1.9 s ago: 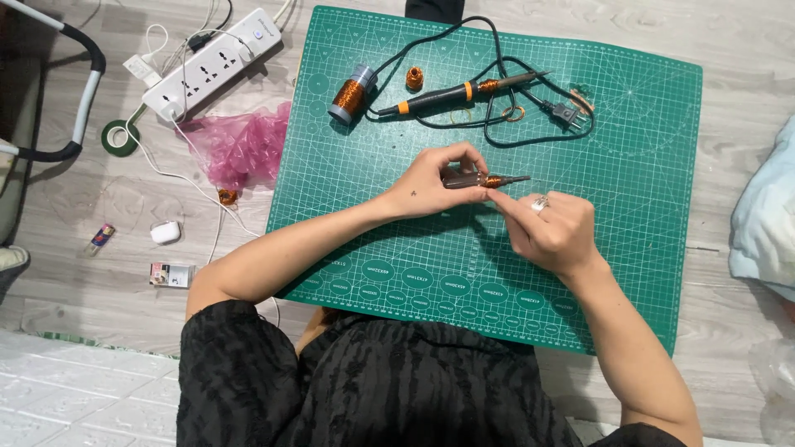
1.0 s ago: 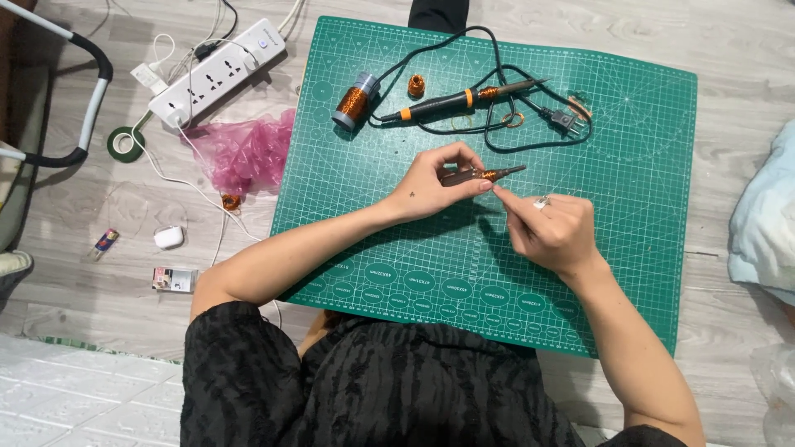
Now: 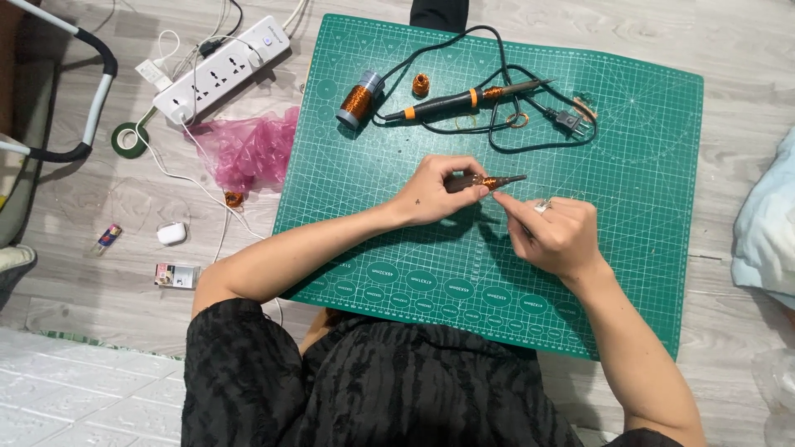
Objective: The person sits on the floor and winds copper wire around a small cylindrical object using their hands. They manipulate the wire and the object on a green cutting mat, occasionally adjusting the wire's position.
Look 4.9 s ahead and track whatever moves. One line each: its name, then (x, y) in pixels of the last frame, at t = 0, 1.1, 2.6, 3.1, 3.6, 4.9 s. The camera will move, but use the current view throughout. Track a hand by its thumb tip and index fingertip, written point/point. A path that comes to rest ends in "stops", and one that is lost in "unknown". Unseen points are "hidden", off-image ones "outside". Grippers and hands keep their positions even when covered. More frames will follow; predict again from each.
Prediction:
small brown-handled screwdriver wound with copper wire: (482, 183) (483, 183) (484, 185) (483, 181) (481, 188) (484, 215)
left hand: (484, 187)/(487, 184) (482, 189)/(486, 188) (485, 189)/(487, 188) (481, 185)/(488, 183) (482, 192)/(487, 189) (486, 224)/(487, 209)
right hand: (519, 200)/(499, 196) (510, 202)/(493, 197) (511, 203)/(496, 205) (517, 199)/(495, 200) (514, 204)/(498, 205) (504, 204)/(506, 199)

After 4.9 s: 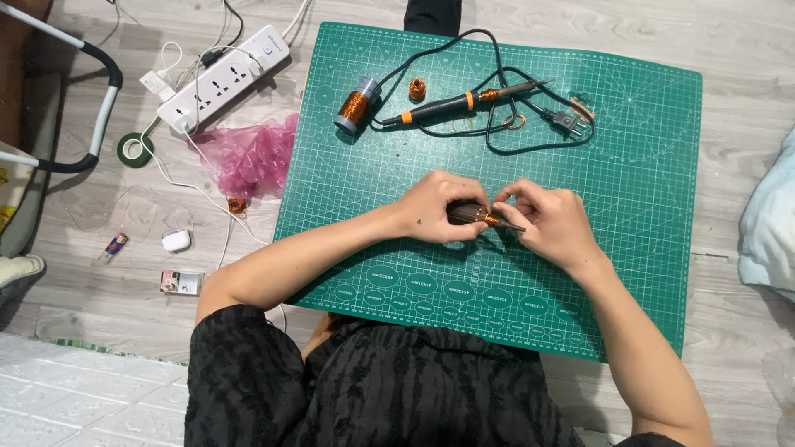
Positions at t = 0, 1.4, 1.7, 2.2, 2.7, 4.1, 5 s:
small brown-handled screwdriver wound with copper wire: (482, 217) (481, 221) (481, 222) (483, 218) (484, 177) (485, 184) (488, 218)
left hand: (485, 226)/(485, 211) (487, 232)/(492, 211) (487, 233)/(491, 211) (490, 227)/(498, 205) (484, 182)/(492, 172) (484, 188)/(490, 184) (494, 227)/(493, 212)
right hand: (502, 206)/(504, 200) (504, 201)/(509, 205) (507, 200)/(515, 210) (505, 194)/(517, 206) (514, 194)/(499, 192) (512, 201)/(502, 203) (515, 184)/(511, 192)

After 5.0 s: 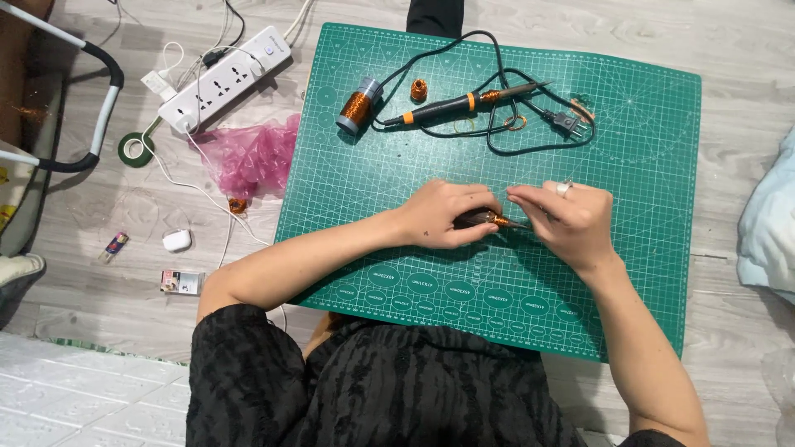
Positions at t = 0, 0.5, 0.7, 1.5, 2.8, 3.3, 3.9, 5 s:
small brown-handled screwdriver wound with copper wire: (489, 219) (489, 183) (488, 188) (486, 225) (493, 203) (493, 217) (492, 216) (489, 182)
left hand: (496, 228)/(495, 213) (487, 189)/(494, 182) (487, 190)/(493, 185) (489, 235)/(494, 210) (489, 198)/(502, 195) (495, 224)/(498, 210) (497, 226)/(504, 209) (479, 170)/(493, 170)
right hand: (517, 185)/(513, 193) (515, 194)/(499, 199) (523, 200)/(507, 204) (518, 190)/(513, 193) (522, 195)/(512, 190) (517, 188)/(517, 195) (514, 189)/(525, 200) (539, 182)/(519, 187)

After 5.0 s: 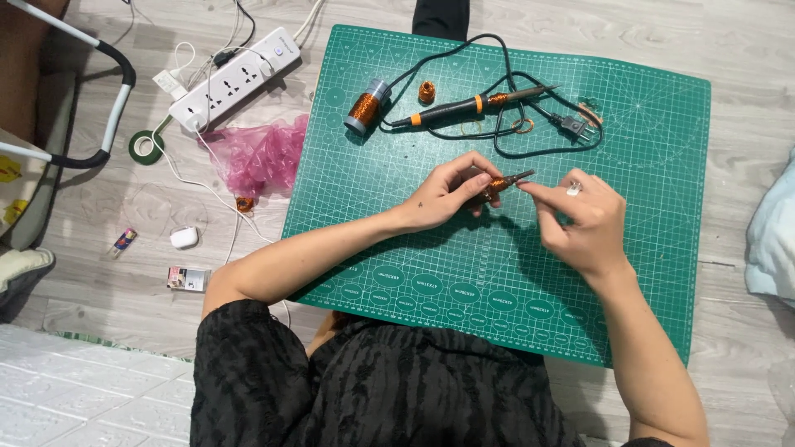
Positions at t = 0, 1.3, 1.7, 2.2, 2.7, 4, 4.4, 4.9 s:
small brown-handled screwdriver wound with copper wire: (496, 186) (487, 215) (489, 229) (487, 217) (484, 206) (476, 183) (473, 179) (476, 193)
left hand: (485, 174)/(500, 174) (506, 229)/(503, 212) (499, 234)/(496, 218) (501, 225)/(496, 207) (495, 208)/(491, 198) (490, 191)/(495, 179) (488, 183)/(491, 174) (494, 197)/(494, 189)
right hand: (546, 187)/(525, 191) (524, 207)/(507, 199) (517, 206)/(514, 202) (515, 194)/(521, 195) (513, 197)/(518, 200) (519, 200)/(511, 202) (524, 197)/(515, 198) (517, 199)/(510, 198)

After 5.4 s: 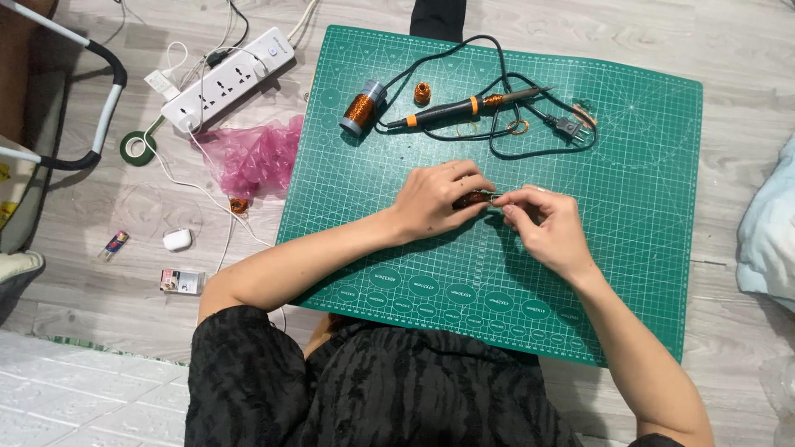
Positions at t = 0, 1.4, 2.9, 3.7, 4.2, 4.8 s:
small brown-handled screwdriver wound with copper wire: (472, 199) (474, 208) stops
left hand: (486, 202)/(488, 190) (490, 209)/(491, 201) (488, 221)/(488, 213) (487, 218)/(487, 212) (490, 218)/(489, 212) (488, 221)/(488, 200)
right hand: (507, 209)/(497, 207) (502, 207)/(487, 203) (494, 215)/(489, 204) (492, 217)/(490, 212) (501, 210)/(495, 209) (496, 208)/(496, 203)

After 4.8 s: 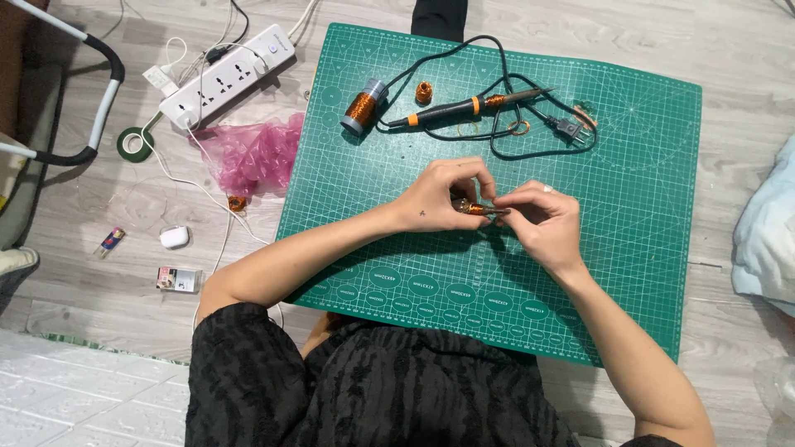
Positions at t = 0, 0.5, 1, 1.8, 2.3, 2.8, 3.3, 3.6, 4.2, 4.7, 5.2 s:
small brown-handled screwdriver wound with copper wire: (473, 207) (471, 204) (473, 196) (475, 194) (475, 189) stops
left hand: (489, 220)/(489, 199) (483, 211)/(484, 200) (484, 203)/(489, 198) (482, 202)/(483, 185) (484, 198)/(485, 186) (485, 191)/(484, 185) (483, 201)/(482, 179) (483, 196)/(485, 179) (487, 205)/(487, 178) (485, 196)/(486, 179) (485, 196)/(485, 179)
right hand: (496, 207)/(496, 202) (499, 206)/(497, 204) (502, 202)/(498, 197) (505, 199)/(499, 190) (505, 198)/(503, 187) stops

